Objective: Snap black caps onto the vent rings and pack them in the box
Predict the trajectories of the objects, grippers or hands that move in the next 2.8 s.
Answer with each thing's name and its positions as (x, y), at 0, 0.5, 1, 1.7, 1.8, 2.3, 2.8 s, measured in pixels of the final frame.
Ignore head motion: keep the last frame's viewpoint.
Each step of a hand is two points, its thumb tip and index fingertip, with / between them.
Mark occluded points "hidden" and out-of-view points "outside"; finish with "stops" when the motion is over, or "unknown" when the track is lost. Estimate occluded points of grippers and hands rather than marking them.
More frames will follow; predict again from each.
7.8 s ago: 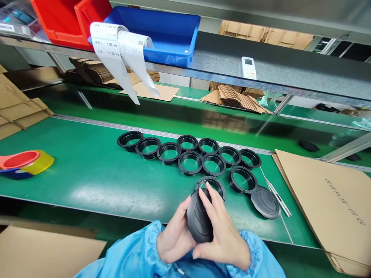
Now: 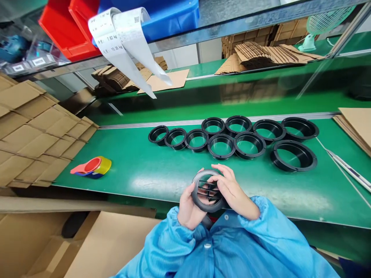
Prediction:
black louvered vent cap: (209, 191) (208, 190) (203, 188) (199, 185) (202, 185) (204, 189) (173, 182)
black plastic vent ring: (158, 134) (158, 134) (158, 134) (158, 134) (158, 134) (145, 150) (173, 188)
left hand: (196, 182)/(203, 171) (193, 179)/(204, 170) (188, 179)/(197, 169) (190, 171)/(199, 167) (177, 153)/(184, 155) (141, 153)/(140, 150) (162, 178)/(172, 177)
right hand: (217, 181)/(208, 184) (224, 179)/(212, 180) (222, 187)/(210, 177) (197, 201)/(195, 170) (200, 195)/(199, 165) (203, 198)/(199, 171) (171, 199)/(168, 170)

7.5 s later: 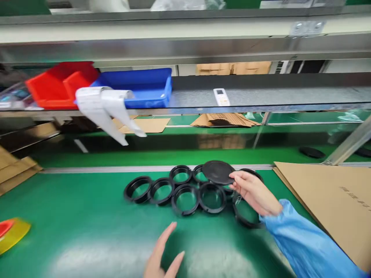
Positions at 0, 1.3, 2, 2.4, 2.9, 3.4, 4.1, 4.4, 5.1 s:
black louvered vent cap: (219, 172) outside (137, 277) outside (157, 257) (120, 255) (107, 251) (103, 253) (76, 276)
black plastic vent ring: (139, 189) (139, 189) (139, 189) (139, 189) (138, 194) (110, 252) (95, 268) (101, 264) (90, 274)
right hand: (235, 176)/(231, 174) (162, 262)/(149, 264) (156, 260)/(146, 252) outside/(134, 246) (155, 276)/(158, 226) outside/(120, 228) outside/(108, 230) (93, 277)/(102, 235) (87, 262)/(83, 241)

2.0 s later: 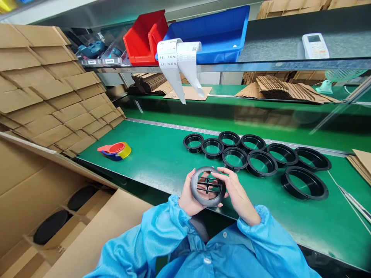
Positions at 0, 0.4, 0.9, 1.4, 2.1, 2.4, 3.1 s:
black louvered vent cap: (208, 186) (203, 189) (215, 183) (191, 173) (178, 170) (177, 170) (172, 173)
black plastic vent ring: (194, 142) (194, 142) (192, 143) (181, 171) (176, 175) stops
left hand: (197, 169)/(214, 171) (198, 169)/(211, 178) (186, 139)/(184, 141) (177, 171)/(177, 165) (163, 169)/(173, 170) (162, 173)/(170, 175) (168, 173)/(169, 170)
right hand: (225, 180)/(212, 175) (200, 204)/(203, 170) (212, 193)/(217, 164) (189, 186)/(190, 158) (172, 184)/(177, 159) (173, 180)/(175, 160) (177, 168)/(172, 157)

